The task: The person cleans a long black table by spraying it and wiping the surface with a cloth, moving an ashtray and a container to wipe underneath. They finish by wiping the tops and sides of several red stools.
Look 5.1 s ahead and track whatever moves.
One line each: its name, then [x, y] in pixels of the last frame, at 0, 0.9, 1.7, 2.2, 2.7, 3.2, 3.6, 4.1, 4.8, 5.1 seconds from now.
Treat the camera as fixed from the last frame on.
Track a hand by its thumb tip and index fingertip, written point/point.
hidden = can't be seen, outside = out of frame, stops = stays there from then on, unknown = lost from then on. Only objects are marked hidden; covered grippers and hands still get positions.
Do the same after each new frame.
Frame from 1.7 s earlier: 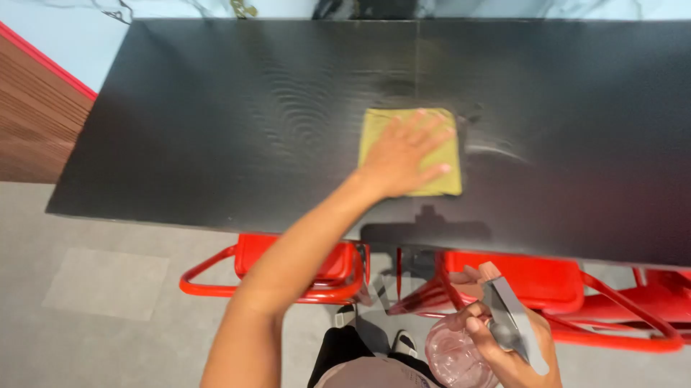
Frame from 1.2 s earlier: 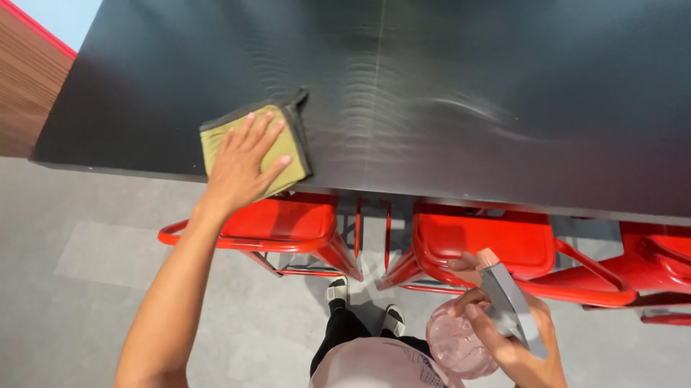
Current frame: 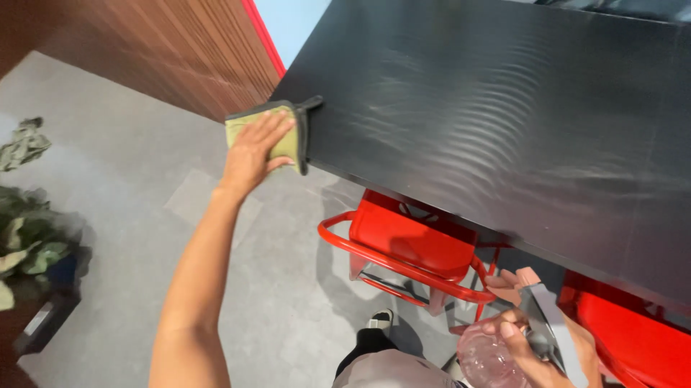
yellow-green cleaning cloth: [267, 136] [447, 167] [559, 233] [388, 134] [405, 150] [600, 156] [490, 103] [423, 54] [499, 159] [590, 170]
pink spray bottle with grey trigger head: [513, 343] [501, 282] [377, 277] [351, 326] [362, 290] [377, 275] [322, 277] [297, 276] [364, 277] [377, 282]
left hand: [295, 167]/[294, 120] [481, 281]/[501, 212] [386, 304]/[393, 271] [359, 337]/[358, 314] [381, 298]/[349, 250] [402, 275]/[385, 223] [337, 277]/[321, 237] [312, 278]/[292, 250] [382, 282]/[382, 232] [397, 288]/[398, 237]
right hand: [504, 325]/[522, 269] [495, 252]/[503, 216] [537, 241]/[540, 192] [370, 138]/[363, 109] [387, 166]/[375, 133] [561, 168]/[587, 118] [456, 113]/[472, 73] [391, 62]/[408, 31] [465, 183]/[473, 133] [539, 192]/[557, 145]

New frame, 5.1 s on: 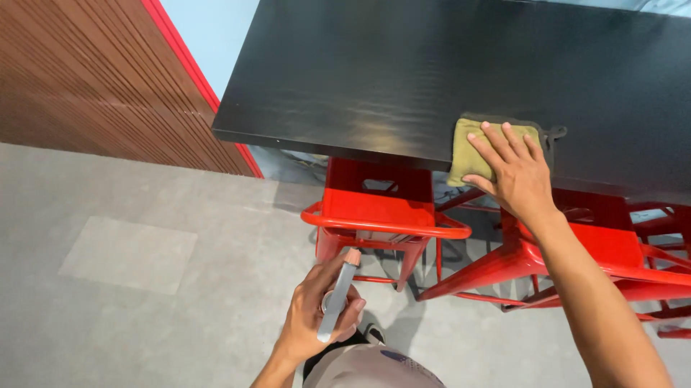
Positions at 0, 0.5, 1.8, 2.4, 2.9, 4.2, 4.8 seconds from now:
yellow-green cleaning cloth: [498, 152] [355, 145] [392, 187] [570, 219] [343, 106] [553, 201] [493, 209]
pink spray bottle with grey trigger head: [340, 302] [280, 342] [311, 327] [324, 319] [278, 311] [407, 313] [344, 335]
left hand: [361, 303]/[351, 249] [299, 336]/[282, 287] [334, 326]/[318, 269] [343, 314]/[325, 259] [289, 301]/[263, 264] [424, 314]/[411, 259] [365, 335]/[341, 280]
right hand: [462, 178]/[470, 134] [328, 170]/[327, 126] [364, 217]/[361, 171] [537, 232]/[543, 185] [319, 123]/[311, 85] [526, 220]/[523, 172] [456, 241]/[456, 191]

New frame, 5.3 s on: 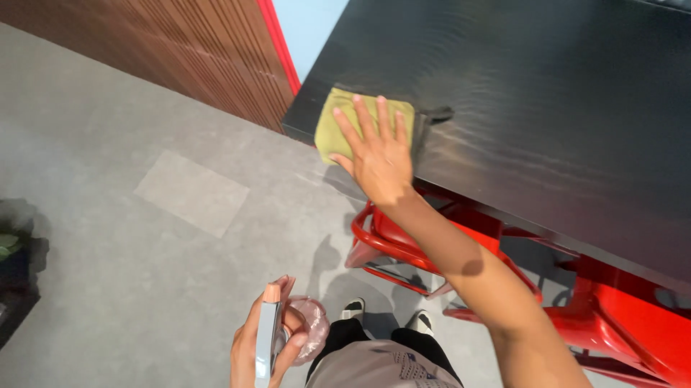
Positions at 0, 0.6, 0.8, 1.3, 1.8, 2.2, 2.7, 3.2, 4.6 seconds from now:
yellow-green cleaning cloth: [366, 130] [475, 171] [615, 213] [580, 213] [677, 227] [628, 220] [541, 201] [591, 189] outside
pink spray bottle with grey trigger head: [286, 329] [371, 316] [418, 316] [427, 326] [461, 328] [462, 330] [438, 324] [423, 322] [407, 298]
left hand: [307, 328]/[285, 283] [388, 322]/[379, 267] [437, 332]/[434, 269] [448, 340]/[447, 280] [482, 342]/[487, 283] [483, 344]/[486, 281] [461, 338]/[461, 277] [437, 337]/[438, 277] [426, 311]/[424, 256]
right hand: [331, 157]/[337, 109] [442, 205]/[443, 153] [561, 247]/[581, 188] [531, 248]/[546, 186] [633, 270]/[641, 206] [582, 258]/[590, 195] [514, 238]/[512, 186] [557, 207]/[562, 157] [670, 97]/outside

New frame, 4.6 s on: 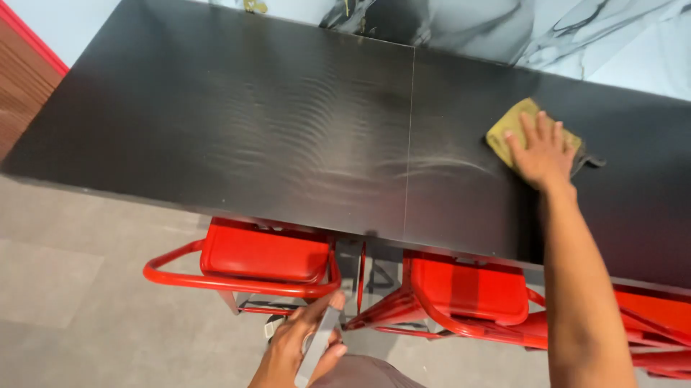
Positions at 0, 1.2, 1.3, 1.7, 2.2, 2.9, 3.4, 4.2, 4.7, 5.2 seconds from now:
yellow-green cleaning cloth: [534, 140] [363, 220] [329, 219] [196, 187] [292, 212] [435, 234] [293, 133] [387, 88] [540, 141] [442, 162]
pink spray bottle with grey trigger head: [321, 339] [305, 351] [288, 360] [228, 383] [272, 364] [339, 356] [281, 349] [305, 340] [339, 354] [339, 373]
left hand: [340, 348]/[333, 294] [325, 362]/[320, 304] [311, 367]/[306, 312] [256, 383]/[238, 328] [297, 368]/[286, 309] [362, 368]/[363, 308] [285, 353]/[281, 320] [302, 338]/[305, 315] [349, 367]/[348, 316] [360, 387]/[369, 330]
right hand: [507, 136]/[526, 114] [340, 254]/[331, 205] [307, 251]/[294, 206] [173, 221]/[151, 175] [275, 246]/[255, 199] [408, 259]/[404, 211] [269, 148]/[262, 113] [362, 88]/[372, 64] [515, 131]/[532, 112] [414, 171]/[424, 136]

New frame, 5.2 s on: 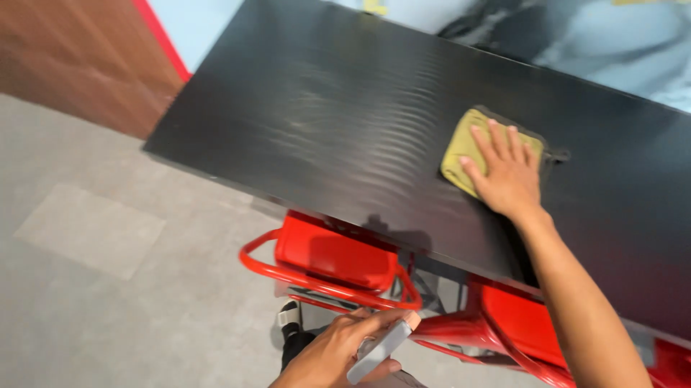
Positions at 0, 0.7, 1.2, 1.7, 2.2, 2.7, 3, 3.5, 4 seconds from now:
yellow-green cleaning cloth: [493, 155] [277, 172] [489, 240] [466, 218] [662, 239] [485, 217] [635, 266] [514, 177] [541, 198]
pink spray bottle with grey trigger head: [378, 350] [335, 370] [385, 384] outside outside outside [373, 373] [401, 380] [363, 376]
left hand: [399, 366]/[411, 312] [357, 380]/[347, 315] outside/[415, 339] outside/[393, 343] outside/[387, 344] outside/[389, 345] [392, 384]/[391, 326] outside/[413, 326] [379, 382]/[363, 326]
right hand: [463, 162]/[476, 127] [269, 216]/[233, 168] [462, 283]/[451, 231] [434, 258]/[434, 201] [600, 257]/[631, 209] [455, 251]/[456, 202] [594, 294]/[603, 242] [477, 187]/[481, 149] [511, 212]/[510, 171]

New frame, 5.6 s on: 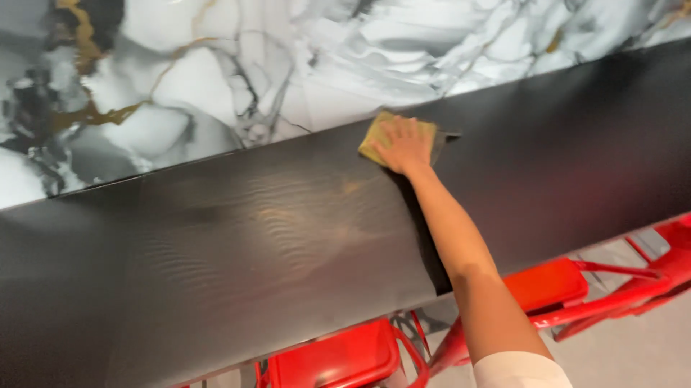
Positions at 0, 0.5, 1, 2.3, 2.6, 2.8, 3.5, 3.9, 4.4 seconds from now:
yellow-green cleaning cloth: [399, 141] [396, 230] [362, 223] [567, 215] [401, 150] [290, 192] [594, 140] [509, 254] [487, 222]
right hand: [370, 143]/[382, 119] [376, 247]/[374, 213] [332, 237]/[340, 204] [526, 227]/[526, 193] [379, 167]/[384, 142] [276, 213]/[266, 181] [553, 140]/[569, 118] [505, 284]/[484, 240] [465, 246]/[459, 206]

